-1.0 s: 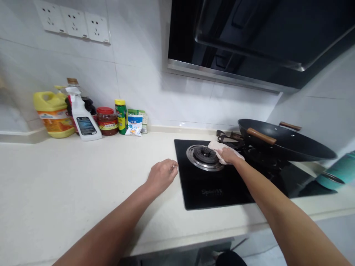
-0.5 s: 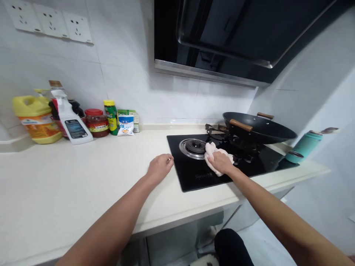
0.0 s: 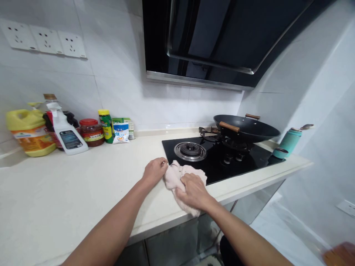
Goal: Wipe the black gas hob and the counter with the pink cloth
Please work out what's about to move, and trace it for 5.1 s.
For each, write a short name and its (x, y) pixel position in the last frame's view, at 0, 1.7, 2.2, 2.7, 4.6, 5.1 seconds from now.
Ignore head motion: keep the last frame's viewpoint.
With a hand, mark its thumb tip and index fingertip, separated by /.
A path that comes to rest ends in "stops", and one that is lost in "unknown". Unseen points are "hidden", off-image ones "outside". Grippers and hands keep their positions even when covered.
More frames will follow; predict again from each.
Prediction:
pink cloth: (183, 183) hidden (188, 140) (174, 146) hidden (176, 159)
left hand: (164, 165)/(168, 165) (168, 167)/(171, 168) (176, 170)/(176, 176) (171, 170)/(173, 173) (171, 167)/(171, 172) (162, 160)/(164, 159)

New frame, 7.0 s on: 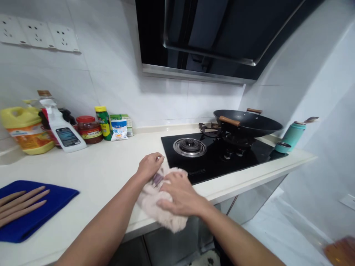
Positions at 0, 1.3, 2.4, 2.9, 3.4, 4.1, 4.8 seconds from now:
pink cloth: (164, 198) (210, 167) (222, 144) (224, 146) (215, 142) (217, 164) (248, 146)
left hand: (162, 158)/(163, 160) (162, 160)/(164, 163) (167, 162)/(166, 166) (167, 163)/(166, 167) (170, 165)/(169, 170) stops
right hand: (159, 205)/(162, 193) (206, 165)/(205, 161) (224, 142)/(225, 144) (231, 150)/(226, 149) (216, 146)/(212, 142) (222, 172)/(221, 169) (245, 143)/(242, 141)

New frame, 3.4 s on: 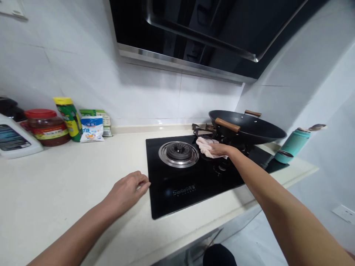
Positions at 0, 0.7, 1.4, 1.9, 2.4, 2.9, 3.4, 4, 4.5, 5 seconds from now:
pink cloth: (209, 148) (210, 181) (246, 156) (249, 163) (252, 171) (252, 171) (221, 149) (224, 157) (225, 160) (196, 150)
right hand: (209, 153)/(206, 147) (216, 192)/(216, 187) (244, 152)/(240, 149) unknown

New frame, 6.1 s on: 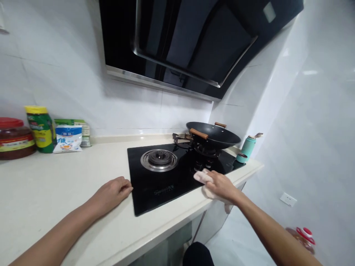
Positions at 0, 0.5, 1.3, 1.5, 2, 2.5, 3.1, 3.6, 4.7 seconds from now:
pink cloth: (210, 185) (191, 195) (145, 219) (114, 242) (174, 190) (185, 195) (176, 192) (63, 236) (188, 198)
left hand: (133, 187)/(131, 192) (133, 188)/(131, 193) (110, 207)/(112, 203) (69, 233)/(73, 228) (51, 250)/(55, 244) (175, 195)/(170, 182) (200, 191)/(188, 178) (107, 205)/(98, 196) (208, 197)/(196, 181)

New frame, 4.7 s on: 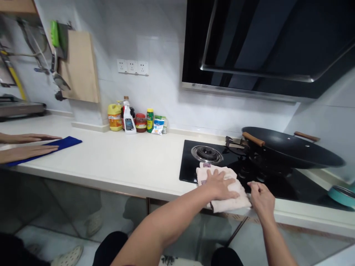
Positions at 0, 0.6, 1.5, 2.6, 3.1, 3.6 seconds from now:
pink cloth: (222, 188) (160, 177) (181, 191) (241, 199) (305, 197) (290, 193)
left hand: (242, 195)/(235, 179) (171, 177)/(172, 167) (190, 206)/(191, 189) (175, 172)/(173, 170) (176, 175)/(174, 174) (176, 175)/(173, 174)
right hand: (254, 184)/(248, 184) (251, 185)/(246, 185) (264, 191)/(254, 191) (235, 193)/(238, 189) (307, 186)/(311, 184) (280, 182)/(282, 181)

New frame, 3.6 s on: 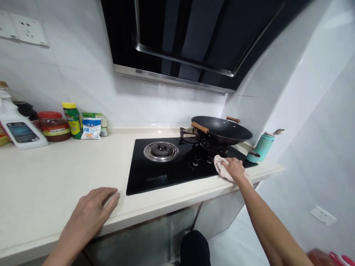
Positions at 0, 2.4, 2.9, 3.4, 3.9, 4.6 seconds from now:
pink cloth: (229, 169) (111, 148) (113, 150) (116, 151) (119, 169) (80, 244)
left hand: (118, 197)/(117, 194) (130, 184)/(124, 188) unknown
right hand: (222, 163)/(223, 162) (103, 145)/(108, 142) unknown

